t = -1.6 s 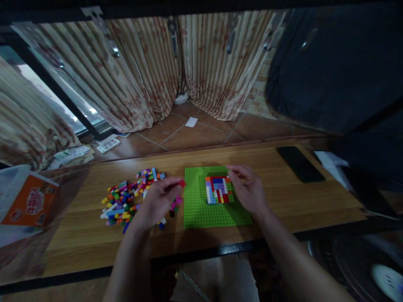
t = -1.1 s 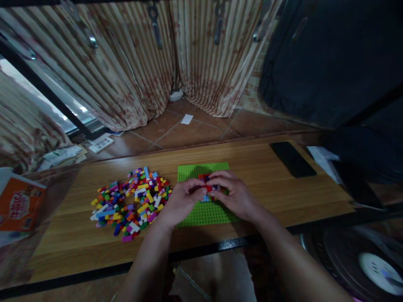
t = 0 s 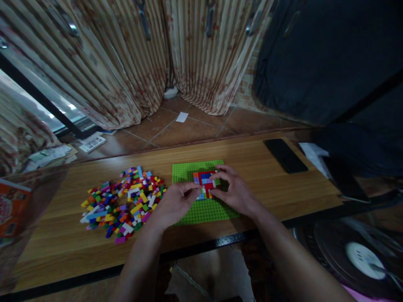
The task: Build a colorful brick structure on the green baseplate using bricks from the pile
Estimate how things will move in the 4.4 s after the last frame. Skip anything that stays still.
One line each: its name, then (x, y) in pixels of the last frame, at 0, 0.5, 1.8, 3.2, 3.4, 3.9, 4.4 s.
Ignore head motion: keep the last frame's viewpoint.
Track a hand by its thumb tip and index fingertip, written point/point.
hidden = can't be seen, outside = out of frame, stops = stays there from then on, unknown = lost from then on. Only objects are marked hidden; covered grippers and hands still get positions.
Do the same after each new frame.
small magenta brick: hidden hidden hidden (164, 195) (168, 197) (203, 182) (211, 181)
left hand: (202, 192)/(207, 193) (205, 195)/(211, 198) (184, 184)/(188, 180) (164, 198)/(167, 199) (166, 191)/(167, 195) (198, 193)/(201, 190) (198, 189)/(201, 187)
right hand: (212, 191)/(209, 182) (213, 179)/(213, 173) (225, 163)/(221, 166) (219, 167)/(215, 170) (221, 166)/(217, 168) (209, 186)/(206, 182) (215, 183)/(213, 182)

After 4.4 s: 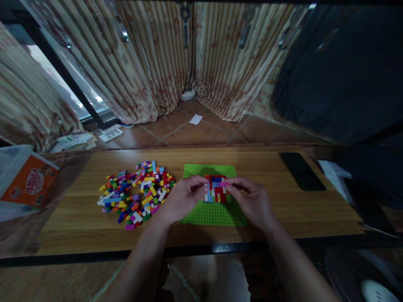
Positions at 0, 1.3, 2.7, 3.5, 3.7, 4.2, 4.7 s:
small magenta brick: (223, 185) (216, 190) (214, 191) (217, 190) (217, 190) hidden hidden
left hand: (210, 190)/(212, 189) (207, 195)/(217, 194) (203, 192)/(212, 190) (202, 194)/(212, 189) (203, 194)/(212, 191) (202, 194)/(211, 190) (183, 185)/(189, 186)
right hand: (227, 186)/(224, 185) (214, 193)/(216, 195) (214, 194)/(213, 187) (215, 195)/(216, 184) (215, 193)/(216, 183) (215, 185)/(221, 174) (213, 186)/(220, 173)

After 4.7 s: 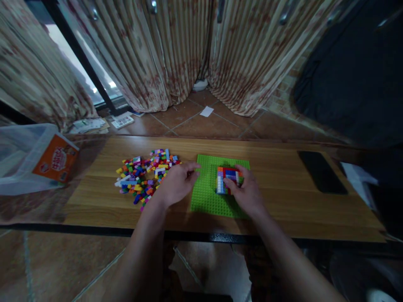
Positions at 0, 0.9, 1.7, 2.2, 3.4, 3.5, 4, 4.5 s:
small white brick: hidden (172, 176) (219, 182) (224, 186) (221, 182) (222, 182) (222, 185) (224, 186)
left hand: (197, 174)/(203, 175) (175, 175)/(176, 177) (223, 187)/(224, 183) (229, 192)/(227, 185) (228, 189)/(227, 185) (229, 189)/(228, 184) (220, 182)/(229, 183) (222, 183)/(229, 182)
right hand: (226, 178)/(234, 166) (239, 169)/(240, 166) (243, 171)/(238, 169) (243, 172)/(237, 170) (225, 195)/(223, 179) (224, 194)/(223, 180) stops

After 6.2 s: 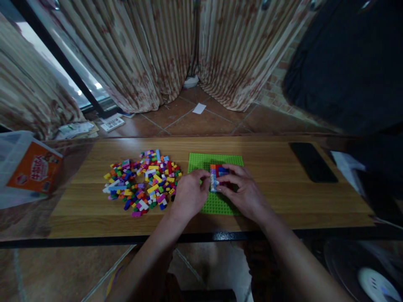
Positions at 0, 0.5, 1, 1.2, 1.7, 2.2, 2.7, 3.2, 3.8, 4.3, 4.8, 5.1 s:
small pink brick: hidden hidden hidden hidden hidden hidden hidden hidden (160, 196) (181, 180) (219, 182) (228, 183)
left hand: (207, 180)/(212, 179) (210, 182)/(213, 180) (215, 191)/(212, 178) (217, 192)/(211, 175) (216, 187)/(216, 176) (212, 181)/(215, 172) (213, 179)/(214, 173) (169, 186)/(169, 187) (161, 198)/(161, 200) (182, 183)/(179, 185) (217, 184)/(220, 183) (226, 185)/(229, 184)
right hand: (217, 187)/(215, 182) (218, 186)/(217, 180) (231, 170)/(226, 165) (231, 171)/(226, 165) (242, 166)/(236, 164) (230, 172)/(232, 167) (227, 174)/(231, 168) (233, 168)/(233, 166) (234, 168)/(232, 166) (236, 166)/(233, 164) stops

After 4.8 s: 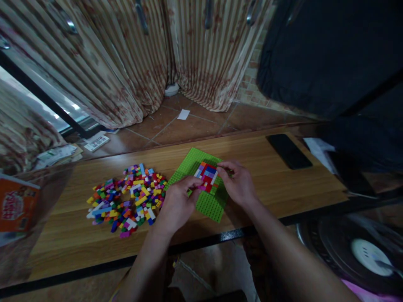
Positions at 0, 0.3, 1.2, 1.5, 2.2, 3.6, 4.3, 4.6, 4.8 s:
small pink brick: (201, 188) (211, 186) (217, 187) hidden hidden (216, 189) stops
narrow white brick: hidden hidden hidden hidden hidden hidden (151, 215) (152, 214) (153, 204)
left hand: (201, 189)/(205, 188) (211, 189)/(214, 187) (215, 192)/(219, 194) (214, 191)/(218, 193) (214, 190)/(218, 193) (124, 168)/(128, 175) (115, 171)/(121, 178) (116, 172)/(121, 179) (138, 176)/(142, 182)
right hand: (220, 168)/(216, 167) (220, 168)/(216, 167) (222, 168)/(217, 168) (220, 171)/(216, 169) (215, 182)/(213, 168) (177, 208)/(169, 208) (154, 222)/(148, 211) (155, 220)/(151, 211) (155, 211)/(153, 199)

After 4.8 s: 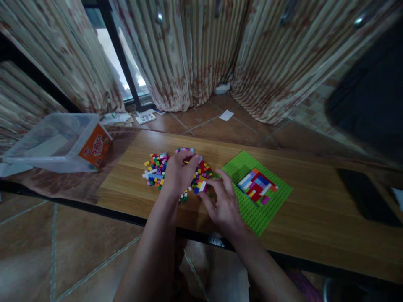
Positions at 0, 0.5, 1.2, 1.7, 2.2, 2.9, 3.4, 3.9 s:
narrow white brick: (202, 186) (222, 177) (230, 180) (250, 182) (266, 190) (261, 196) stops
left hand: (200, 157)/(200, 163) (222, 171)/(216, 183) (228, 170)/(224, 183) (205, 166)/(201, 173) (244, 184)/(248, 180) (255, 199)/(256, 202) (261, 199)/(259, 203) (257, 201)/(260, 202)
right hand: (203, 194)/(203, 182) (220, 181)/(219, 178) (231, 179)/(231, 179) (250, 184)/(250, 180) (271, 191)/(269, 188) (287, 182)/(281, 182) (282, 184)/(275, 184) (266, 191)/(269, 194)

